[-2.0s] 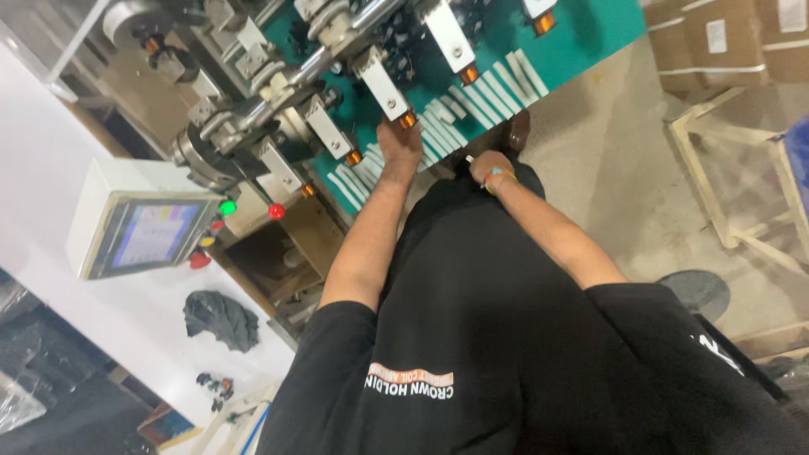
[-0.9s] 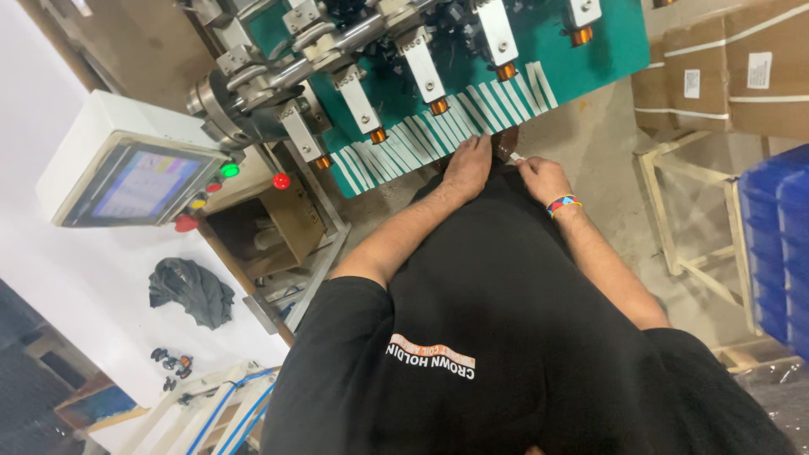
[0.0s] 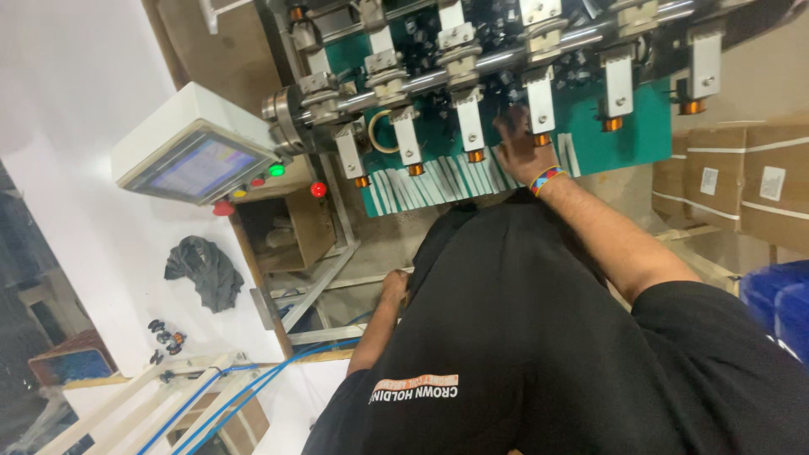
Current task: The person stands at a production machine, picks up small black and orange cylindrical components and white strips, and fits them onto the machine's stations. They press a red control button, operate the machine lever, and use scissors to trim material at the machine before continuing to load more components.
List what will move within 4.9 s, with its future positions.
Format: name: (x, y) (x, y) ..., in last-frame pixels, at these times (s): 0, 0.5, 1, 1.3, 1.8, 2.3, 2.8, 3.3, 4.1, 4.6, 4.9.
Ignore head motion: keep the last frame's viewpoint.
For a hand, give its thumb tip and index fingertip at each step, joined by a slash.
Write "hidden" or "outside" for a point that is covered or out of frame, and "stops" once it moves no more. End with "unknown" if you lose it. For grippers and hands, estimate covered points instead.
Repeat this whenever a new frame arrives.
black-handled scissors: hidden hidden outside outside outside outside outside (419, 35) (448, 166) (530, 121) (573, 99)
left hand: (415, 258)/(419, 266) (491, 227)/(483, 227) (595, 171)/(587, 179) outside (652, 150)/(627, 157) (514, 190)/(501, 199) (427, 220)/(429, 228) (409, 212)/(412, 225) (400, 214)/(404, 229) (456, 214)/(446, 215) (649, 152)/(659, 137)
right hand: (497, 146)/(494, 115) (619, 43)/(634, 15) outside/(779, 137) outside outside outside (569, 24)/outside (449, 58)/(438, 2) (466, 172)/(452, 158) (591, 81)/(612, 62) (591, 79)/(585, 74)

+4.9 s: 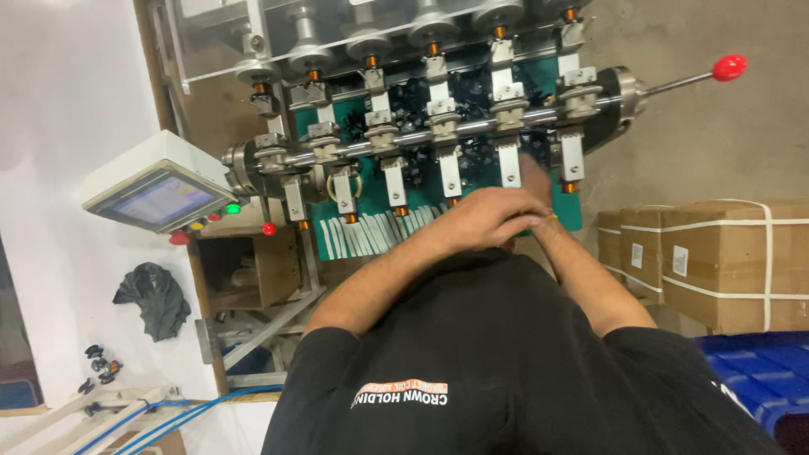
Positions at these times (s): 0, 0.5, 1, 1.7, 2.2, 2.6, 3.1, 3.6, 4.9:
black-handled scissors: (475, 179) (530, 159) stops
copper coil on black bobbin: (570, 187) (570, 187) (573, 187) (487, 249) (422, 239) (449, 255) (482, 246) (470, 242) (442, 256)
white tape strip: (502, 221) (502, 221) (502, 221) (502, 221) (502, 221) (502, 221) (502, 221) (495, 221) (458, 270)
left hand: (522, 220)/(531, 209) (549, 191)/(554, 189) (548, 201)/(552, 213) (478, 270)/(484, 241) (415, 245)/(417, 224) (447, 263)/(450, 244) (476, 256)/(476, 235) (470, 255)/(463, 237) (439, 266)/(444, 248)
right hand: (496, 162)/(494, 158) (565, 249)/(569, 238) (578, 191)/(557, 181) (491, 232)/(506, 257) (444, 278)/(439, 280) (457, 276)/(458, 277) (487, 284)/(483, 291) (493, 251)/(493, 239) (452, 263)/(460, 238)

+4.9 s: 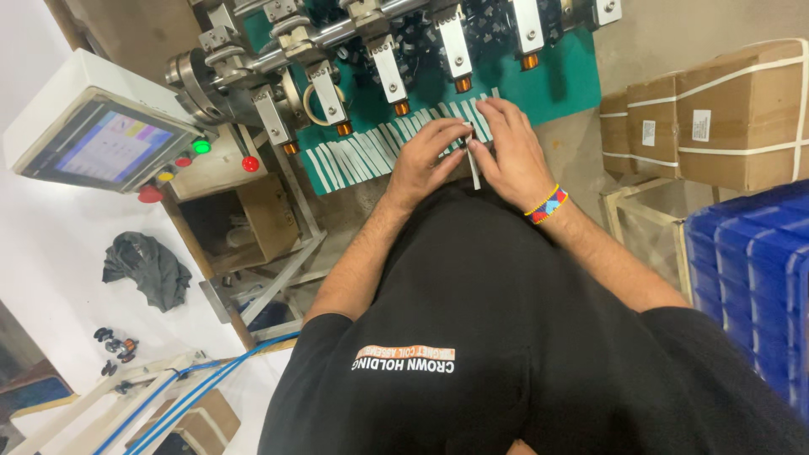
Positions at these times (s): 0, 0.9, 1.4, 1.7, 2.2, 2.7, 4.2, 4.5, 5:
copper coil on black bobbin: (466, 134) (491, 120) (542, 110) (548, 76) stops
copper coil on black bobbin: (530, 61) (530, 61) (530, 61) (530, 61) (530, 53) (507, 122) (476, 134) (477, 119) (461, 120)
white tape strip: (474, 167) (490, 120) hidden hidden hidden hidden hidden hidden hidden
white tape strip: hidden hidden hidden (502, 102) (502, 102) (502, 102) (503, 106) (499, 149) (474, 136)
left hand: (461, 152)/(465, 127) (497, 134)/(493, 93) (552, 89)/(548, 64) (523, 54)/(529, 44) (509, 81)/(507, 95) (499, 143)/(504, 111) (484, 143)/(467, 124) (487, 133)/(461, 103) (466, 134)/(462, 110)
right hand: (478, 143)/(485, 108) (526, 103)/(518, 90) (547, 116)/(545, 98) (550, 82)/(555, 52) (544, 66)/(534, 51) (507, 102)/(518, 136) (495, 81)/(491, 76) (508, 133)/(502, 123) (486, 159)/(483, 164)

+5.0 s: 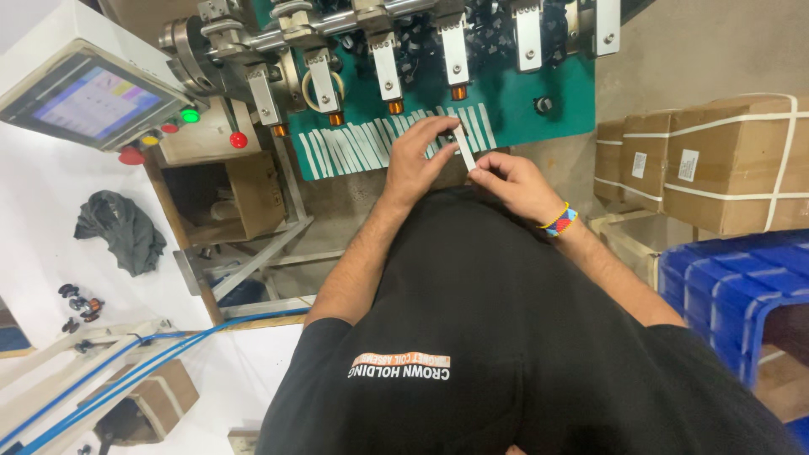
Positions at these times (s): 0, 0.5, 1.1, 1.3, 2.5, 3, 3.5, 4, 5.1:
copper coil on black bobbin: (451, 131) (442, 144) (525, 147) (558, 122) (553, 93) stops
copper coil on black bobbin: (459, 92) (459, 92) (459, 92) (459, 92) (454, 155) (447, 128) (490, 121) (444, 138) (450, 133)
white tape strip: (464, 148) (439, 144) hidden hidden hidden hidden hidden hidden hidden
white tape strip: (487, 125) (487, 125) (487, 125) (487, 125) (487, 125) (487, 125) (486, 123) (486, 122) (452, 137)
left hand: (454, 146)/(453, 122) (427, 144)/(448, 133) (499, 128)/(484, 105) (464, 75)/(447, 69) (442, 166)/(447, 138) (442, 139)/(450, 115) (480, 129)/(475, 104) (448, 148)/(435, 127) (438, 138)/(449, 124)
right hand: (471, 173)/(468, 177) (458, 137)/(457, 130) (515, 154)/(525, 137) (541, 125)/(558, 109) (456, 135)/(469, 166) (472, 146)/(466, 155) (488, 156)/(484, 167) (478, 102)/(478, 88) (474, 142)/(472, 138)

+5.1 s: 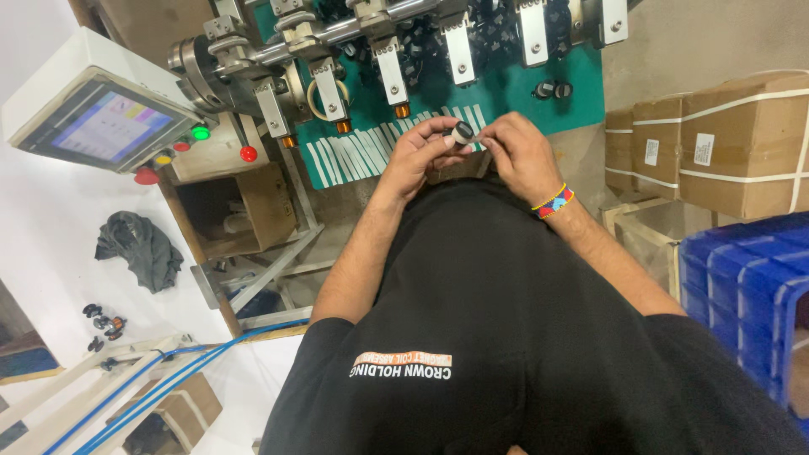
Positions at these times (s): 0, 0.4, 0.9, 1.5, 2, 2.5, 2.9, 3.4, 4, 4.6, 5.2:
copper coil on black bobbin: (460, 134) (471, 131) (492, 138) (521, 90) stops
copper coil on black bobbin: (401, 111) (401, 111) (401, 111) (401, 111) (401, 104) (449, 142) (472, 114) (494, 122) (426, 155) (451, 136) (494, 126)
white tape strip: (463, 138) (472, 133) (495, 112) (521, 90) stops
white tape strip: hidden hidden (480, 114) (480, 114) (480, 114) (480, 114) (480, 114) (482, 118) (485, 123) (462, 159) (498, 135)
left hand: (450, 140)/(460, 125) (471, 146)/(472, 115) (504, 140)/(481, 111) (383, 85)/(382, 80) (406, 142)/(409, 139) (445, 162)/(446, 126) (463, 125)/(462, 102) (486, 134)/(474, 111) (427, 167)/(416, 144) (452, 152)/(441, 112) (489, 137)/(490, 118)
right hand: (487, 142)/(485, 138) (496, 113)/(492, 106) (517, 149)/(503, 123) (505, 125)/(502, 103) (403, 105)/(394, 107) (453, 117)/(463, 156) (497, 139)/(487, 153) (494, 159)/(493, 171) (468, 103)/(469, 94) (465, 146)/(461, 126) (521, 147)/(523, 145)

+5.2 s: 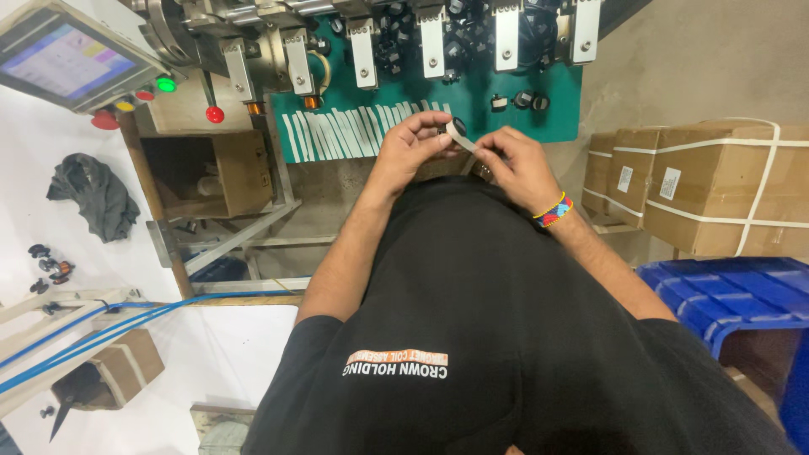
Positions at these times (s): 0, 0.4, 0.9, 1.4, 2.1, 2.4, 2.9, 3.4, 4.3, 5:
copper coil on black bobbin: (454, 129) (433, 145) (408, 144) (477, 137) (494, 102) stops
copper coil on black bobbin: (311, 101) (311, 101) (311, 101) (311, 101) (311, 101) (312, 94) (360, 149) (409, 137) (388, 131) (397, 123)
white tape strip: (463, 139) (428, 146) hidden hidden hidden hidden hidden hidden hidden hidden
white tape strip: hidden hidden hidden (444, 116) (444, 116) (444, 116) (444, 116) (444, 116) (449, 125) (412, 153)
left hand: (447, 139)/(452, 120) (427, 146)/(440, 132) (410, 162)/(407, 114) (402, 116)/(389, 105) (292, 98)/(295, 100) (332, 125)/(338, 123) (360, 165)/(357, 138) (406, 142)/(415, 120) (390, 143)/(383, 121) (396, 144)/(391, 109)
right hand: (478, 154)/(480, 152) (449, 131)/(454, 118) (415, 136)/(418, 130) (472, 137)/(476, 127) (415, 155)/(408, 146) (316, 104)/(316, 102) (370, 129)/(384, 159) (424, 139)/(422, 144) (433, 103)/(432, 87) (409, 127)/(408, 106)

